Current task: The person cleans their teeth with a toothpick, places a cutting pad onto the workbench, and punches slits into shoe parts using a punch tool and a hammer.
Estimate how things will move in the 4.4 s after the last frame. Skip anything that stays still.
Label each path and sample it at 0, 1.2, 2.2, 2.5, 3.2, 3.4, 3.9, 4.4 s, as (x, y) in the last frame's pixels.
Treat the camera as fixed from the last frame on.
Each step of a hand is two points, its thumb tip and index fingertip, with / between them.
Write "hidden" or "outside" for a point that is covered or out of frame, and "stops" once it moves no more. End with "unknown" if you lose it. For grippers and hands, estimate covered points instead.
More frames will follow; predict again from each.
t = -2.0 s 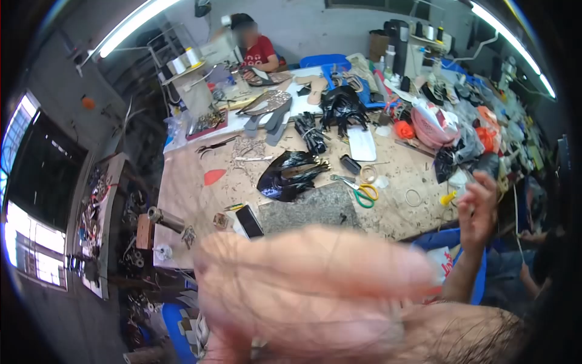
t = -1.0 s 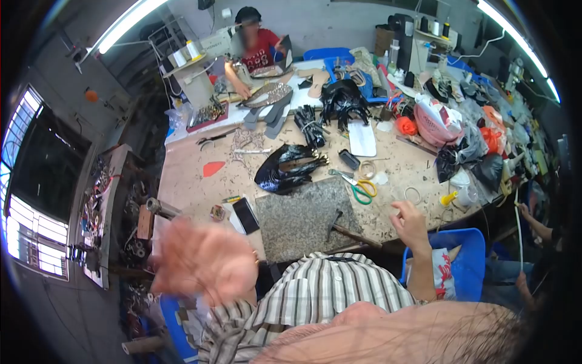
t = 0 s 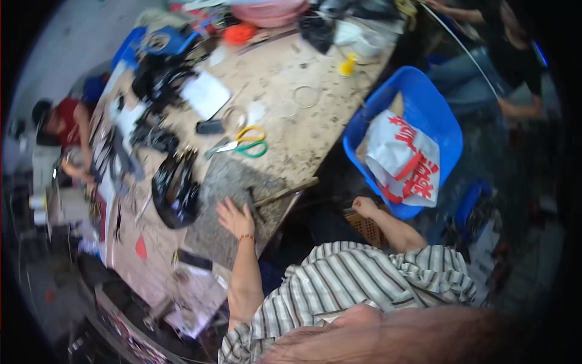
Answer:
yellow plastic crate: (364, 228) (369, 226) (334, 254) (333, 252) hidden hidden hidden hidden
left hand: (245, 205)/(226, 198) (243, 203)/(227, 197) (243, 203)/(227, 198) (244, 205)/(227, 198) (249, 211)/(239, 199) (249, 214)/(241, 203) (250, 216)/(247, 209) (249, 215)/(246, 209)
right hand: (352, 207)/(354, 205) (362, 233)/(353, 228) (340, 234)/(344, 234) (330, 222)/(342, 220) (315, 221)/(323, 216) (313, 214)/(322, 208) (311, 204)/(320, 198) (305, 191)/(313, 183)

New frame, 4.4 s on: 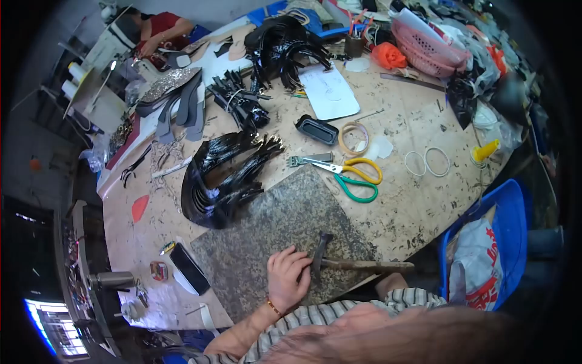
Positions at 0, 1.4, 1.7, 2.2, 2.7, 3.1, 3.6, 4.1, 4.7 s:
left hand: (307, 269)/(309, 261) (303, 278)/(302, 272) (287, 264)/(287, 257) (329, 87)/(325, 80) (336, 81)/(320, 68) stops
right hand: (359, 267)/(369, 262) (390, 323)/(382, 302) (421, 219)/(411, 203) (412, 110)/(401, 103) outside outside outside outside outside

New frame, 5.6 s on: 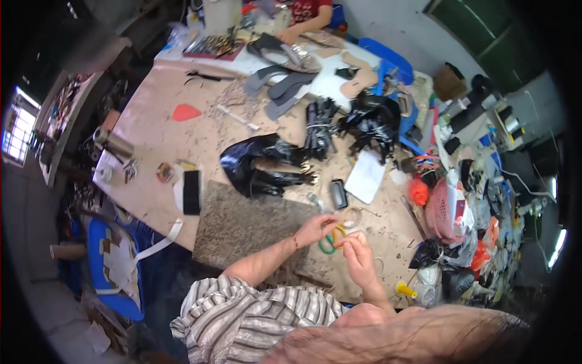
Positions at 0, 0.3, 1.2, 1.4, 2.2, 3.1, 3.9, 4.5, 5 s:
wooden toothpick: (355, 236) hidden hidden hidden hidden hidden (189, 312) (209, 312) (214, 313)
left hand: (334, 225)/(336, 219) (240, 239)/(242, 236) (229, 255)/(231, 254) (164, 335)/(154, 333) outside (174, 231)/(169, 225) (231, 232)/(225, 219) (256, 217)/(254, 207) (258, 220)/(258, 209)
right hand: (344, 243)/(337, 245) (255, 260)/(256, 259) (260, 260)/(259, 258) (262, 259)/(260, 256) (260, 260)/(261, 258) (261, 260)/(258, 256) (190, 305)/(188, 312) (208, 311)/(206, 317) (215, 318)/(209, 320)

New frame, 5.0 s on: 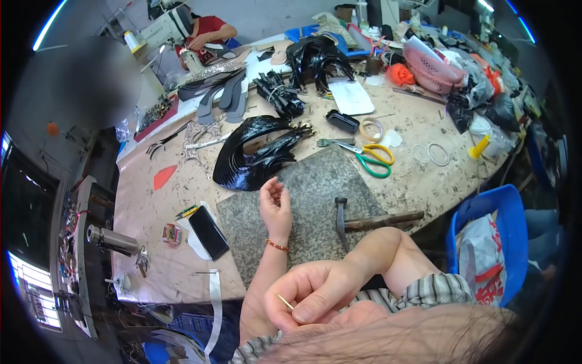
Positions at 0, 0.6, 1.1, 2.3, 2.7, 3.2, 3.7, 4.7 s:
wooden toothpick: (288, 305) (285, 307) (283, 311) (277, 310) (277, 310) (274, 308) (282, 312) (317, 278)
right hand: (299, 314)/(291, 332) (294, 320)/(289, 334) (295, 323)/(285, 334) (288, 320)/(280, 332) (290, 320)/(282, 332) (288, 319)/(283, 332) (292, 321)/(286, 332) (314, 247)/(306, 256)

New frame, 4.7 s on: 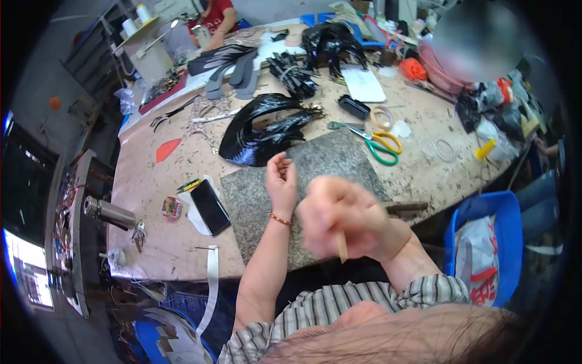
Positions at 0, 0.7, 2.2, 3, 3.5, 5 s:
wooden toothpick: (342, 246) (489, 255) (300, 284) (299, 290) (306, 292) (314, 299)
left hand: (293, 165)/(285, 154) (299, 168)/(293, 159) (314, 173)/(312, 168) stops
right hand: (342, 211)/(331, 223) (497, 252)/(493, 250) (302, 270)/(298, 289) (301, 285)/(297, 297) (307, 288)/(304, 301) (312, 286)/(304, 299)

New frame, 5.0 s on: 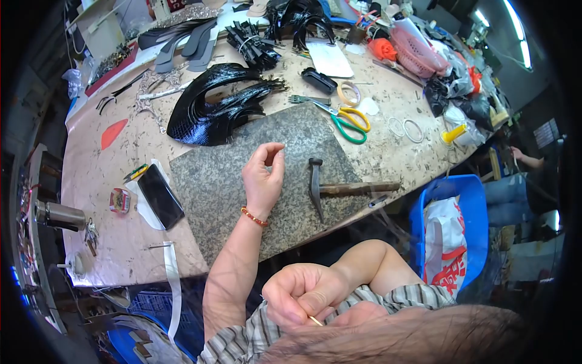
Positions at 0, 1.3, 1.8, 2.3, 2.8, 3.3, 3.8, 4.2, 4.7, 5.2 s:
wooden toothpick: (315, 319) (311, 318) (314, 315) (317, 317) (310, 317) (308, 323) (309, 326) (310, 328) (293, 284) (340, 234)
right hand: (310, 305)/(300, 320) (322, 301)/(307, 308) (322, 303)/(308, 310) (324, 304)/(314, 310) (320, 306)/(306, 311) (320, 310)/(304, 314) (320, 314)/(305, 319) (321, 317)/(307, 322) (301, 260)/(293, 270) (346, 216)/(339, 230)

